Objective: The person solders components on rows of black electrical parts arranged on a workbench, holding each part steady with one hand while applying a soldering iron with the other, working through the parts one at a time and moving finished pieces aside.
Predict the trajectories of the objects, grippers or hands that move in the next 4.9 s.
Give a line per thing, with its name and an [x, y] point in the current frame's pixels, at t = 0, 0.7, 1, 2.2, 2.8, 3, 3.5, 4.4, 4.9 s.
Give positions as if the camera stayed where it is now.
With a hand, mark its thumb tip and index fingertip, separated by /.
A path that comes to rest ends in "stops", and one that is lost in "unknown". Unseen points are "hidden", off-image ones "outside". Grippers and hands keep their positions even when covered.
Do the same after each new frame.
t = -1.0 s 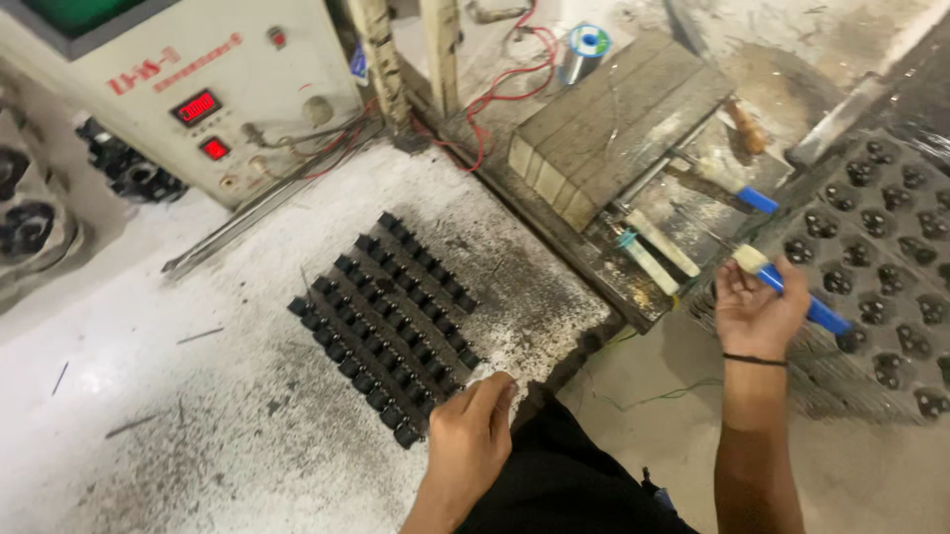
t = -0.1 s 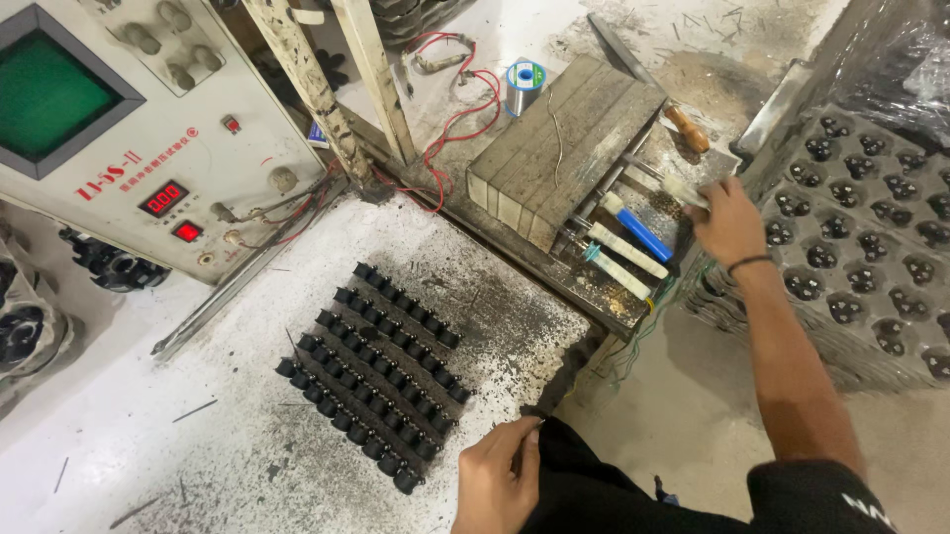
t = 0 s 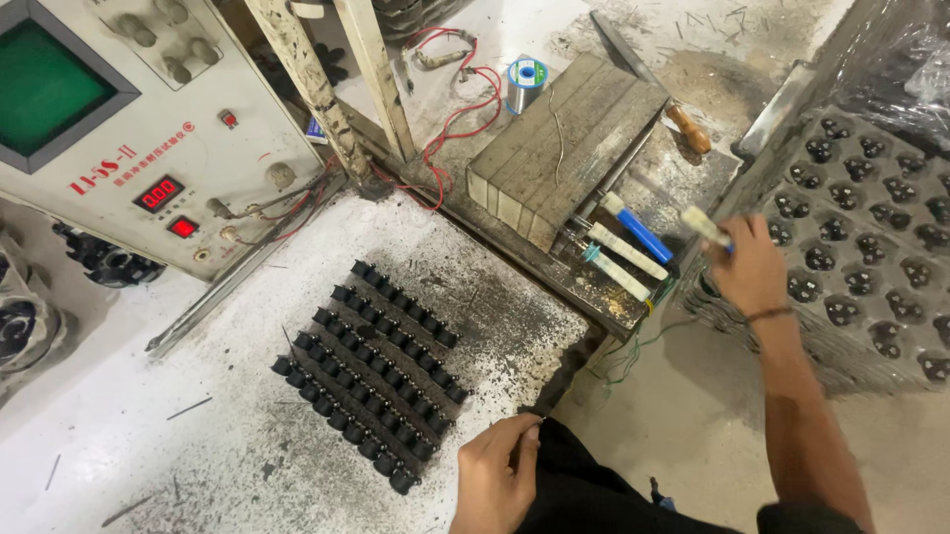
soldering iron with blue and cream handle: [704, 225] [476, 339] [474, 303] [432, 248] [433, 246] [435, 244] [429, 246] [438, 247] [438, 247]
left hand: [534, 429]/[538, 418] [488, 370]/[493, 360] [438, 370]/[451, 358] [327, 293]/[329, 285] [331, 289]/[334, 292] [332, 288]/[334, 291] [328, 292]/[330, 288] [341, 302]/[343, 295] [345, 304]/[348, 301]
right hand: [697, 233]/[714, 216] [515, 451]/[505, 414] [484, 305]/[443, 288] [408, 247]/[401, 244] [409, 247]/[402, 244] [409, 242]/[403, 241] [405, 244]/[399, 243] [410, 247]/[408, 251] [411, 247]/[409, 252]

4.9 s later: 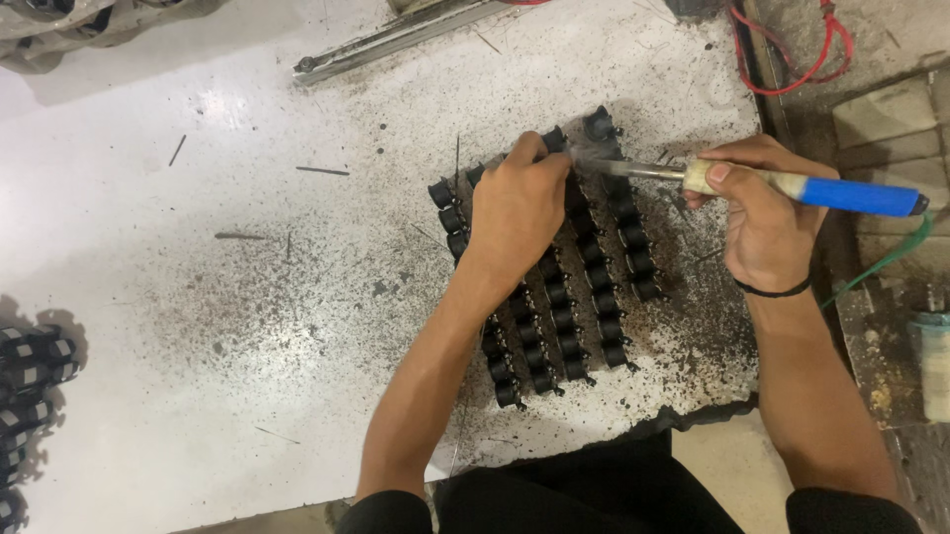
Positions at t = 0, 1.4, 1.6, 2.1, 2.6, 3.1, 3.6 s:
soldering iron with blue and cream handle: [750, 182] [752, 188] [792, 184] [756, 223] [763, 210] [769, 211] [759, 213]
left hand: [561, 171]/[564, 167] [564, 168]/[564, 164] [561, 169]/[554, 166] [565, 206]/[573, 191] [562, 208]/[565, 207] [566, 209]/[573, 198] [567, 204]/[570, 197]
right hand: [725, 168]/[709, 169] [727, 171]/[708, 172] [763, 169]/[744, 171] [730, 205]/[718, 204] [739, 198]/[722, 199] [746, 200]/[728, 200] [737, 201]/[721, 202]

